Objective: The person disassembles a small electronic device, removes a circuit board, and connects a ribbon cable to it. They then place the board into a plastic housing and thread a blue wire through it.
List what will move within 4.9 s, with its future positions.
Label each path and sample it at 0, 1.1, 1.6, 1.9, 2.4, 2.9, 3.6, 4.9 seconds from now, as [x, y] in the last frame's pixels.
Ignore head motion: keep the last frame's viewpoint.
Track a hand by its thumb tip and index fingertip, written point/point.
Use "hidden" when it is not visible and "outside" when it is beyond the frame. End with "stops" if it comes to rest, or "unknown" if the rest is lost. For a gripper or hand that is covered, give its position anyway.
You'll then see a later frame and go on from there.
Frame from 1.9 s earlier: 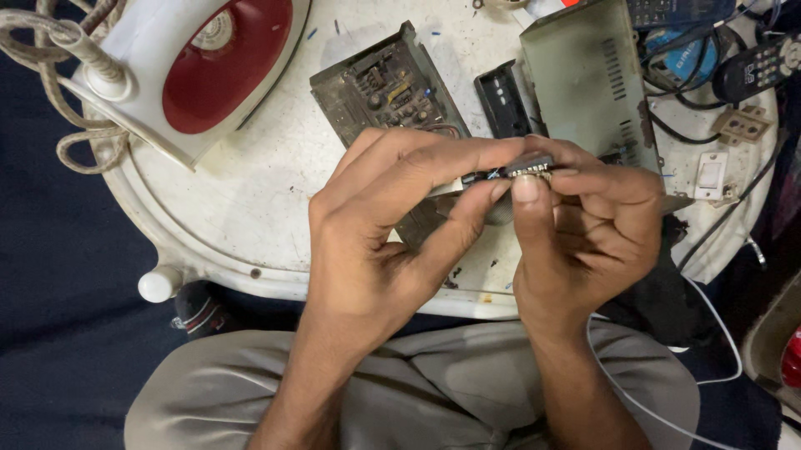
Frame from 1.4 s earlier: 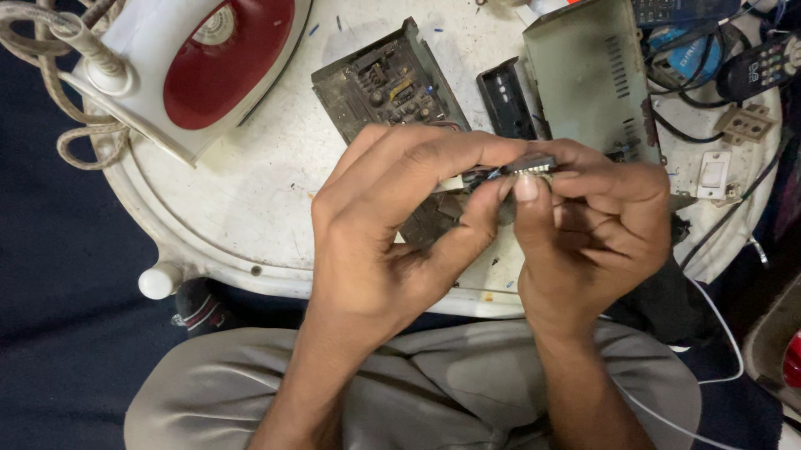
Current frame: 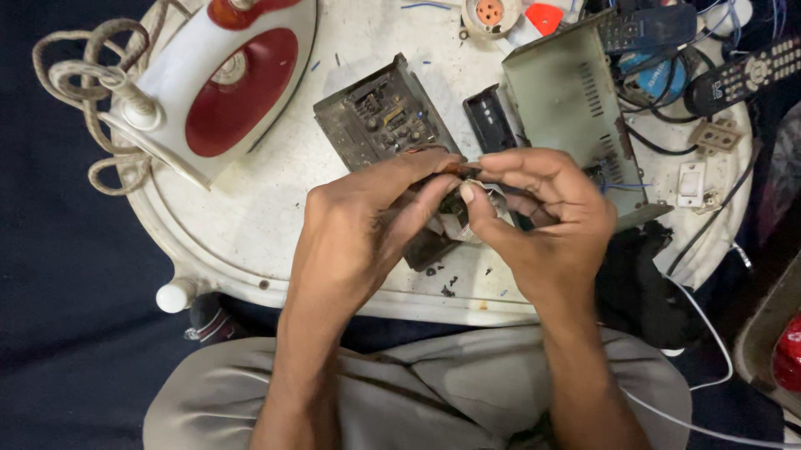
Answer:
orange display circuit board: [451, 169] [462, 175] [456, 175] [446, 175] [451, 178] [454, 179] [453, 180] [445, 186]
white ribbon cable: [461, 230] [476, 238] [469, 234] [472, 236] [479, 238] [480, 235] [483, 234] hidden
left hand: [448, 187]/[444, 154] [450, 190]/[453, 164] [460, 193]/[458, 157] [457, 193]/[453, 165] [478, 195]/[463, 161] [469, 200]/[458, 163] [475, 206]/[456, 162] [466, 207]/[446, 159]
right hand: [473, 197]/[494, 160] [477, 204]/[498, 168] [484, 197]/[497, 178] [479, 200]/[488, 180] [488, 195]/[508, 180] [487, 198]/[507, 181] [494, 198]/[513, 183] [481, 198]/[502, 189]

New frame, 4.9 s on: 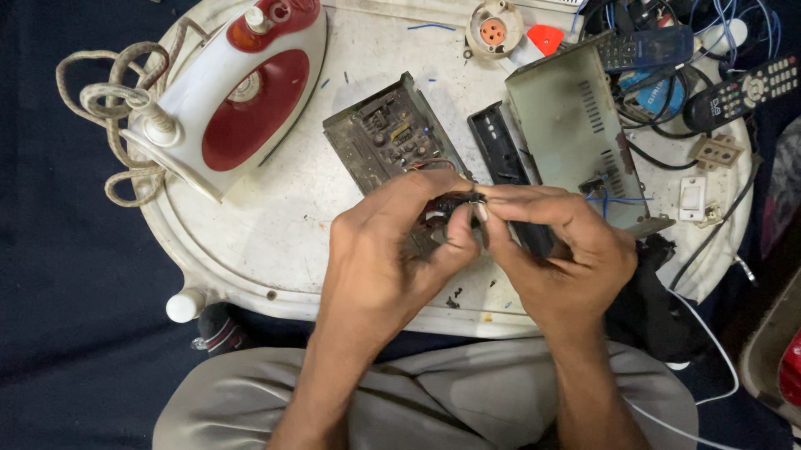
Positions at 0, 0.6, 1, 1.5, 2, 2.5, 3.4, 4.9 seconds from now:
left hand: [473, 222]/[454, 177] [482, 212]/[459, 186] [473, 214]/[466, 174] [473, 216]/[461, 182] [464, 212]/[466, 182] [459, 213]/[463, 174] [470, 212]/[464, 175] [460, 212]/[458, 172]

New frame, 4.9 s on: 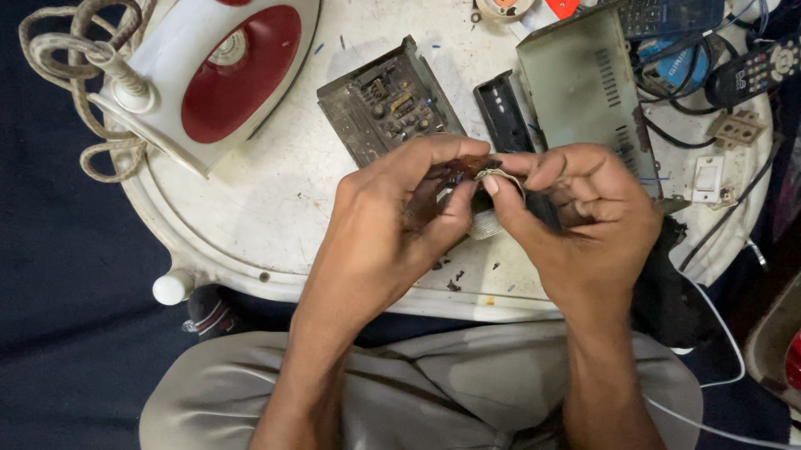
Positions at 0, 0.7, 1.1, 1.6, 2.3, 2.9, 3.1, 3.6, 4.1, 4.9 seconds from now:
orange display circuit board: [461, 169] [461, 167] [457, 171] [457, 171] [458, 170] [460, 167] [459, 172] [459, 175] [451, 183] [452, 184]
white ribbon cable: [487, 225] [483, 226] [482, 227] [479, 226] [508, 189] [484, 223] [485, 222] [488, 221] [489, 220] [497, 223]
left hand: [472, 192]/[471, 147] [475, 191]/[474, 149] [475, 193]/[474, 150] [469, 193]/[475, 152] [478, 195]/[469, 152] [472, 189]/[471, 146] [473, 187]/[472, 150] [477, 193]/[478, 151] [478, 188]/[480, 154] [479, 190]/[484, 158]
right hand: [499, 187]/[530, 180] [493, 190]/[525, 180] [492, 194]/[525, 169] [493, 191]/[526, 178] [487, 194]/[526, 181] [494, 188]/[525, 169] [499, 189]/[518, 158] [503, 183]/[522, 161] [506, 189]/[525, 161] [503, 190]/[518, 162]

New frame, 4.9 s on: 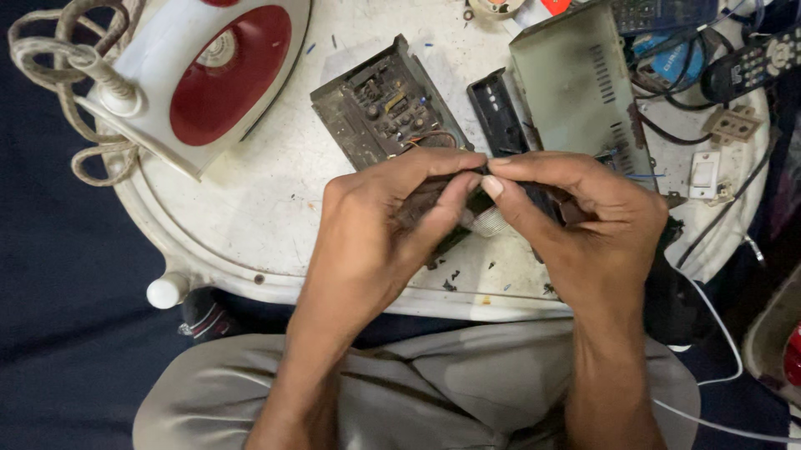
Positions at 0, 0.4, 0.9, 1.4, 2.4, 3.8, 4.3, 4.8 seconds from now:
orange display circuit board: [443, 183] [442, 184] [446, 182] [441, 182] [472, 158] [516, 143] [513, 147] [499, 135]
white ribbon cable: [489, 221] [489, 220] [488, 224] [488, 221] [490, 219] [530, 205] [528, 211] [511, 205]
left hand: [469, 188]/[474, 155] [467, 186]/[471, 154] [471, 190]/[469, 157] [465, 184]/[468, 153] [406, 148]/[417, 142] [422, 150]/[424, 118] [421, 134]/[425, 116] [467, 149]/[479, 141]
right hand: [494, 188]/[509, 159] [500, 185]/[510, 159] [498, 191]/[511, 160] [497, 185]/[506, 151] [507, 171]/[515, 132] [590, 165]/[595, 138] [580, 174]/[584, 155] [557, 179]/[572, 169]

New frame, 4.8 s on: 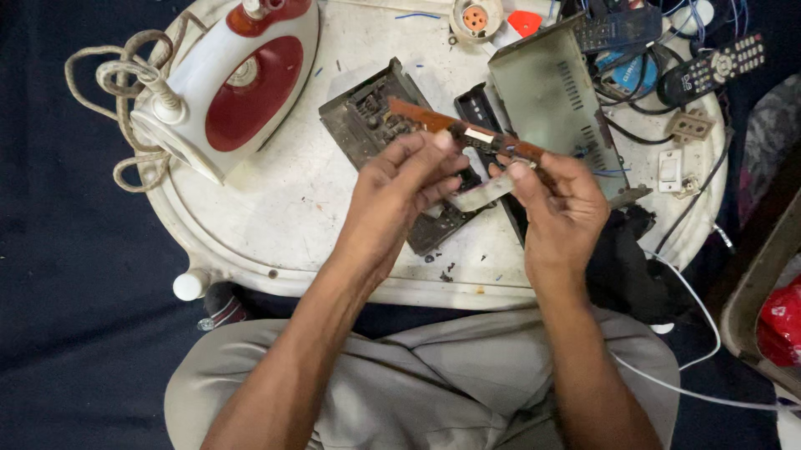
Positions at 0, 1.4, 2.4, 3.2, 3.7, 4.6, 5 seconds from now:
orange display circuit board: [466, 132] [455, 151] [445, 144] [435, 146] [437, 147] [418, 175] [426, 167]
black plastic front panel: [498, 167] [492, 153] [480, 121] [496, 150] [500, 151] [501, 169] [494, 180]
white ribbon cable: [483, 194] [458, 230] [440, 220] [427, 221] [429, 219] [398, 239] [417, 234]
left hand: [436, 141]/[450, 139] [449, 154]/[448, 139] [431, 142]/[437, 111] [416, 139]/[429, 120] [417, 138]/[432, 113] [417, 157]/[413, 128] [438, 164]/[418, 133]
right hand: [520, 169]/[531, 160] [493, 201]/[511, 181] [475, 189]/[523, 145] [495, 180]/[512, 138] [492, 188]/[497, 133] [492, 176]/[491, 138] [495, 175]/[490, 142]

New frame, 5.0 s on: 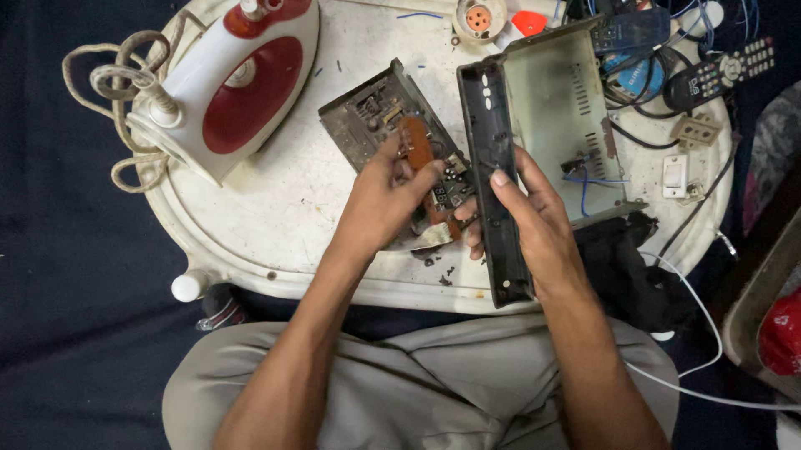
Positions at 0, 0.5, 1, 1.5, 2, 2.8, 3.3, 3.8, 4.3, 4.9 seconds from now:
orange display circuit board: [425, 172] [350, 152] [351, 152] [352, 152] [352, 152] hidden hidden hidden hidden hidden
black plastic front panel: [496, 183] [485, 185] [481, 185] [474, 180] [463, 193] [459, 196] [460, 193] [467, 188] stops
white ribbon cable: [416, 241] [422, 219] [422, 219] [422, 219] [422, 219] [422, 219] hidden hidden hidden hidden
left hand: [438, 168]/[418, 135] [414, 172]/[351, 159] [397, 155]/[352, 145] [467, 188]/[455, 161] [444, 192]/[446, 168] [422, 162]/[419, 128] [447, 189]/[436, 158] [461, 174]/[449, 159] [450, 182]/[460, 155] [454, 178]/[457, 161]
right hand: [496, 180]/[492, 146] [477, 199]/[481, 148] [474, 198]/[477, 148] [466, 206]/[477, 142] [455, 215]/[465, 153] [455, 216]/[457, 157] [450, 215]/[460, 156] [455, 210]/[468, 150] [458, 207]/[473, 144] [456, 208]/[467, 144]

